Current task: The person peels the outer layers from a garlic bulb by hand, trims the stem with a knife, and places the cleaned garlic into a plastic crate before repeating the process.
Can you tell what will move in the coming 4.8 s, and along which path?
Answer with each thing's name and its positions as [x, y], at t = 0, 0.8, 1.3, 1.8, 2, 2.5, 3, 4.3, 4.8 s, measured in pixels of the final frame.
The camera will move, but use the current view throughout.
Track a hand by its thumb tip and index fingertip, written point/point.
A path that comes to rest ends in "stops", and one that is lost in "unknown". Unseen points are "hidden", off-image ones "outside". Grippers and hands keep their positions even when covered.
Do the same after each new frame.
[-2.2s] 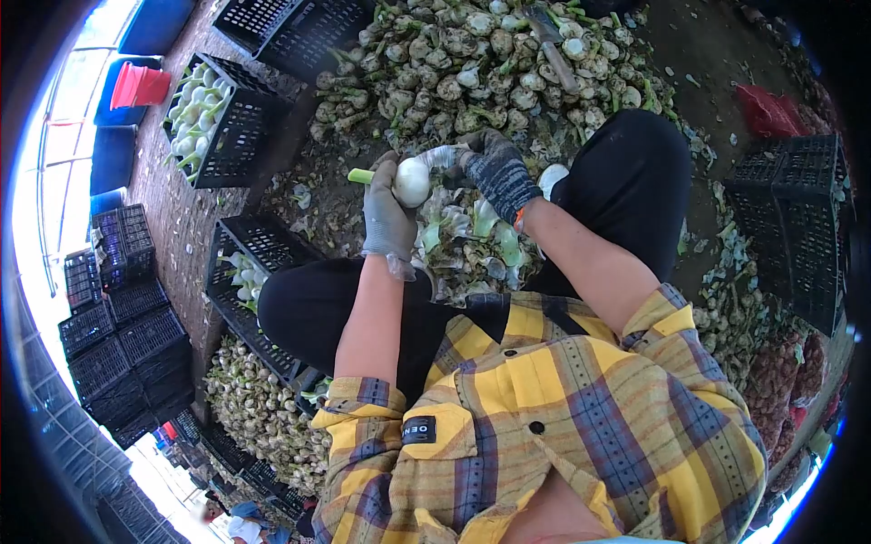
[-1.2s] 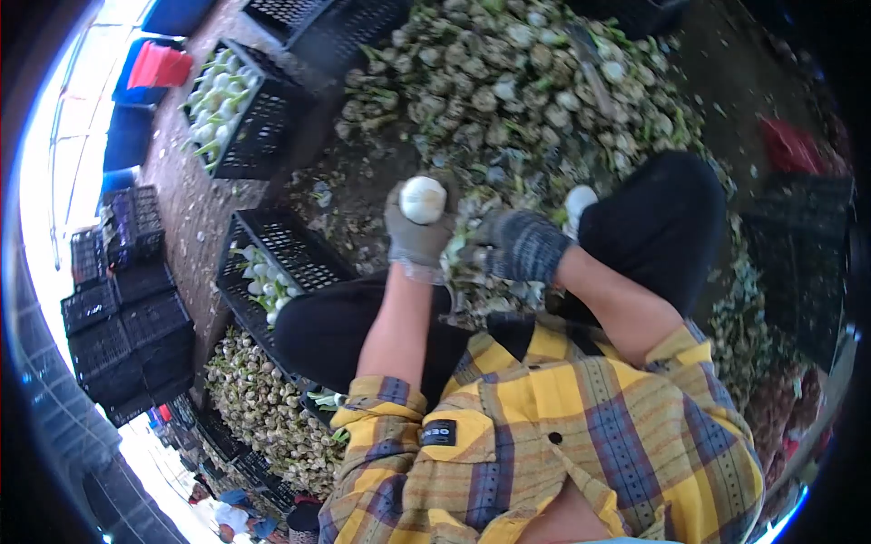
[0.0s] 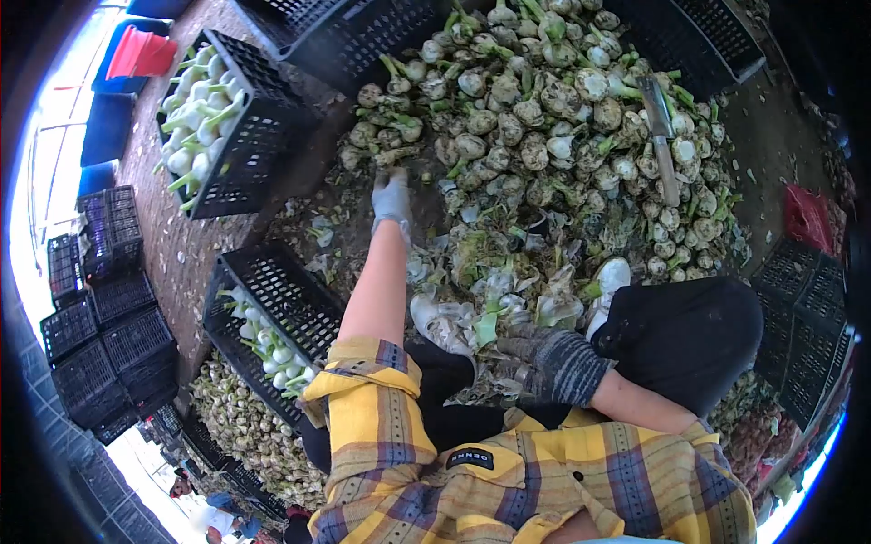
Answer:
garlic bulb with green stem: [386, 158] [461, 151] [544, 239] [550, 338] [543, 329] [548, 332] [548, 330] [539, 339] [484, 330]
left hand: [399, 168]/[392, 166] [476, 162]/[447, 141] [534, 209]/[545, 212] [569, 340]/[553, 303] [546, 326]/[530, 295] [538, 307]/[556, 308] [542, 316]/[557, 303] [530, 317]/[527, 301] [448, 312]/[485, 298]
right hand: [519, 374]/[506, 348] [529, 359]/[515, 345] [582, 297]/[583, 270] [577, 331]/[577, 317] [567, 329]/[568, 313] [574, 327]/[567, 307] [578, 318]/[572, 299] [575, 342]/[578, 314] [555, 338]/[556, 326]

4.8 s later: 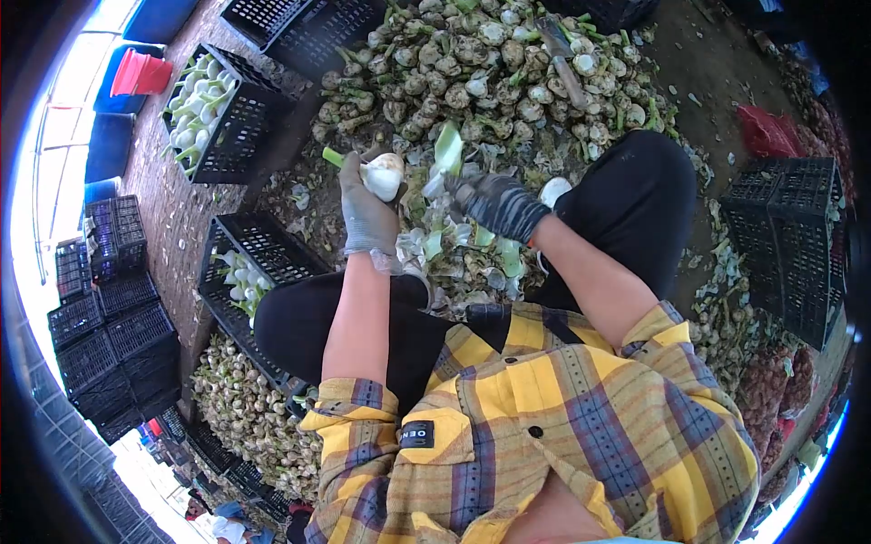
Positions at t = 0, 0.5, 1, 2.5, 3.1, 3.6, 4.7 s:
garlic bulb with green stem: [382, 177] [420, 188] [428, 183] [417, 179] [397, 185] [403, 205] [221, 75]
left hand: [348, 155]/[378, 150] [417, 160]/[429, 166] [412, 161]/[413, 157] [392, 159]/[405, 149] [372, 164]/[395, 161] [375, 194]/[393, 184] [325, 122]/[324, 129]
right hand: [457, 195]/[465, 196] [441, 186]/[442, 185] [457, 171]/[456, 163] [458, 146]/[450, 152] [473, 154]/[473, 144] [454, 188]/[447, 170] [420, 211]/[413, 201]

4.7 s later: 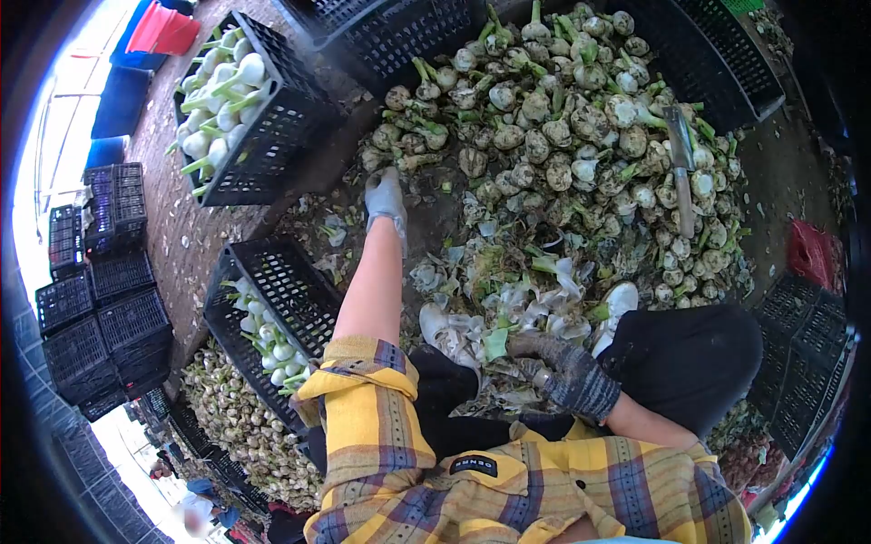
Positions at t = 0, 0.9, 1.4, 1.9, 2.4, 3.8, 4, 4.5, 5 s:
garlic bulb with green stem: [374, 159] [426, 153] [591, 342] [554, 375] [566, 385] [555, 372] [556, 376] [550, 371] [554, 361]
left hand: [390, 165]/[384, 168] [412, 154]/[398, 151] [612, 365]/[586, 336] [562, 359]/[556, 335] [561, 358]/[565, 329] [567, 373]/[558, 345] [564, 370]/[550, 341] [536, 351]/[546, 330] [582, 372]/[554, 343]
right hand: [530, 373]/[519, 348] [549, 356]/[544, 336] [579, 358]/[599, 317] [580, 364]/[573, 348] [600, 392]/[577, 385] [582, 356]/[571, 346] [585, 363]/[571, 350] [580, 368]/[570, 345] [582, 353]/[582, 334]

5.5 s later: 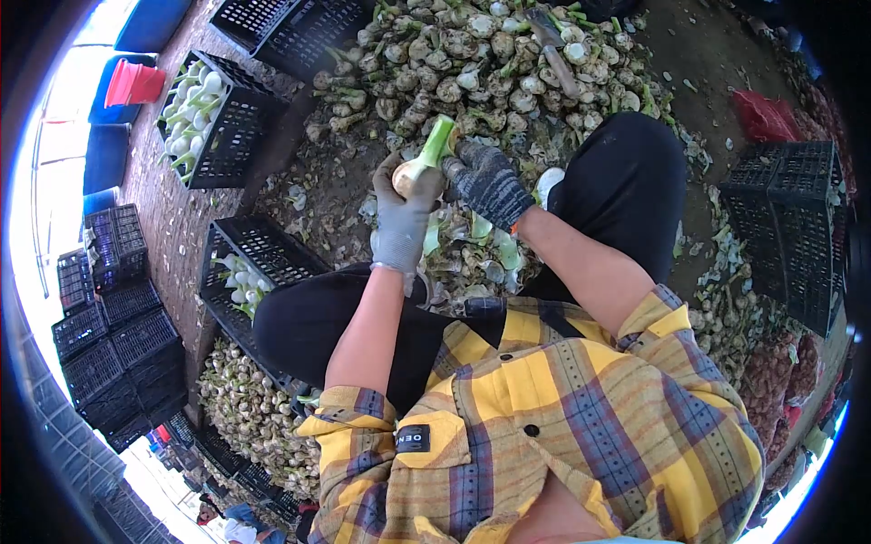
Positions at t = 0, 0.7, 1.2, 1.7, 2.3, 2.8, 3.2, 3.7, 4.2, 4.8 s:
garlic bulb with green stem: [414, 178] [422, 180] [424, 183] [380, 172] [380, 187] [410, 202] [409, 200] [414, 199] [404, 183] [406, 187]
left hand: [409, 162]/[417, 158] [403, 162]/[424, 166] [408, 165]/[417, 162] [341, 166]/[383, 163] [345, 163]/[370, 163] [381, 161]/[412, 170] [373, 163]/[406, 171] [379, 161]/[404, 166] [371, 165]/[395, 160] [380, 168]/[397, 160]
right hand: [447, 161]/[450, 161] [450, 157]/[442, 162] [451, 168]/[440, 154] [459, 150]/[450, 145] [446, 231]/[455, 214] [424, 188]/[422, 195] [434, 189]/[435, 191] [444, 186]/[456, 177] [443, 162]/[435, 163] [464, 144]/[452, 146]

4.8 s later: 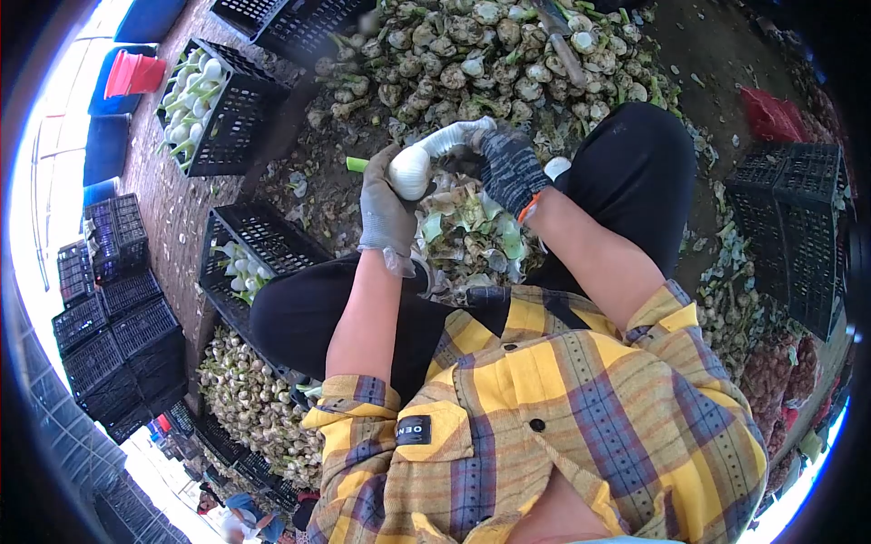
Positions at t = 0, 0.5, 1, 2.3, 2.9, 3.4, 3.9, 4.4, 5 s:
garlic bulb with green stem: [408, 173] [386, 175] [389, 176] [206, 95] stops
garlic bulb with long stem: [339, 110] [339, 110] [339, 110] [339, 110] [341, 106] [339, 109] [414, 121] [423, 166] [419, 168]
left hand: [381, 153]/[400, 145] [344, 158]/[369, 149] [352, 155]/[376, 145] [291, 111]/[297, 115] [346, 112]/[328, 100] [351, 107]/[331, 105] [428, 123]/[419, 110] [398, 158]/[401, 137] [408, 158]/[402, 140]
right hand: [469, 129]/[457, 131] [461, 129]/[450, 124] [428, 252]/[414, 239] [416, 220]/[416, 202] [423, 191]/[422, 178] [423, 193]/[415, 183] [449, 123]/[451, 124] [444, 149]/[443, 172] [443, 161]/[437, 168]

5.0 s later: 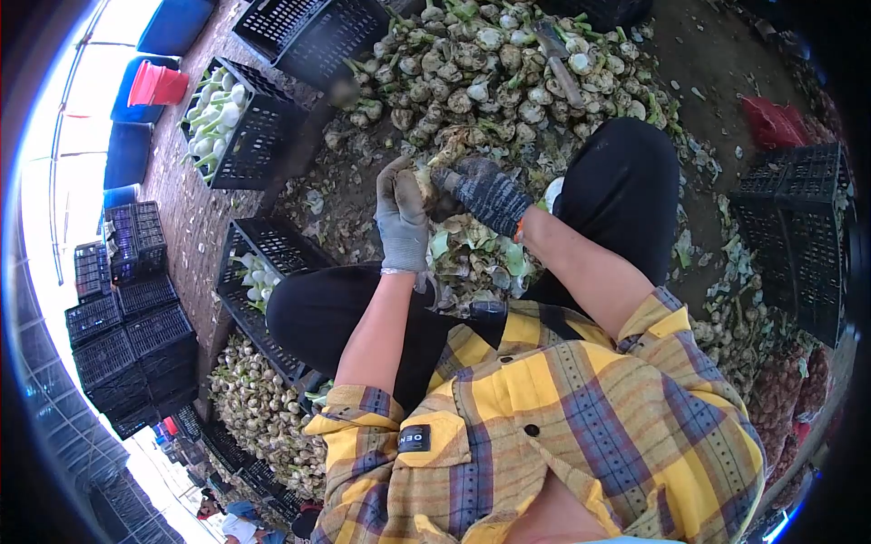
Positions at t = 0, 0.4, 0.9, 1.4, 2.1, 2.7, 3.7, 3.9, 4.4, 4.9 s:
garlic bulb with long stem: [419, 186] [423, 188] [423, 187] [432, 188] [430, 185] [428, 182] [403, 205] [408, 207] [410, 197] [407, 199]
left hand: [408, 178]/[404, 162] [401, 169]/[410, 166] [392, 170]/[428, 172] [410, 173]/[421, 176] [414, 181]/[424, 175] [407, 176]/[428, 174] [373, 178]/[400, 178] [382, 177]/[411, 181] [382, 177]/[396, 174] [387, 179]/[402, 179]
right hand: [441, 180]/[438, 187] [445, 185]/[448, 185] [445, 176]/[448, 175] [450, 179]/[452, 175] [457, 177]/[454, 180] [449, 175]/[448, 172] [417, 201]/[422, 200] [422, 197]/[419, 195] [445, 181]/[458, 173] [423, 204]/[430, 198]

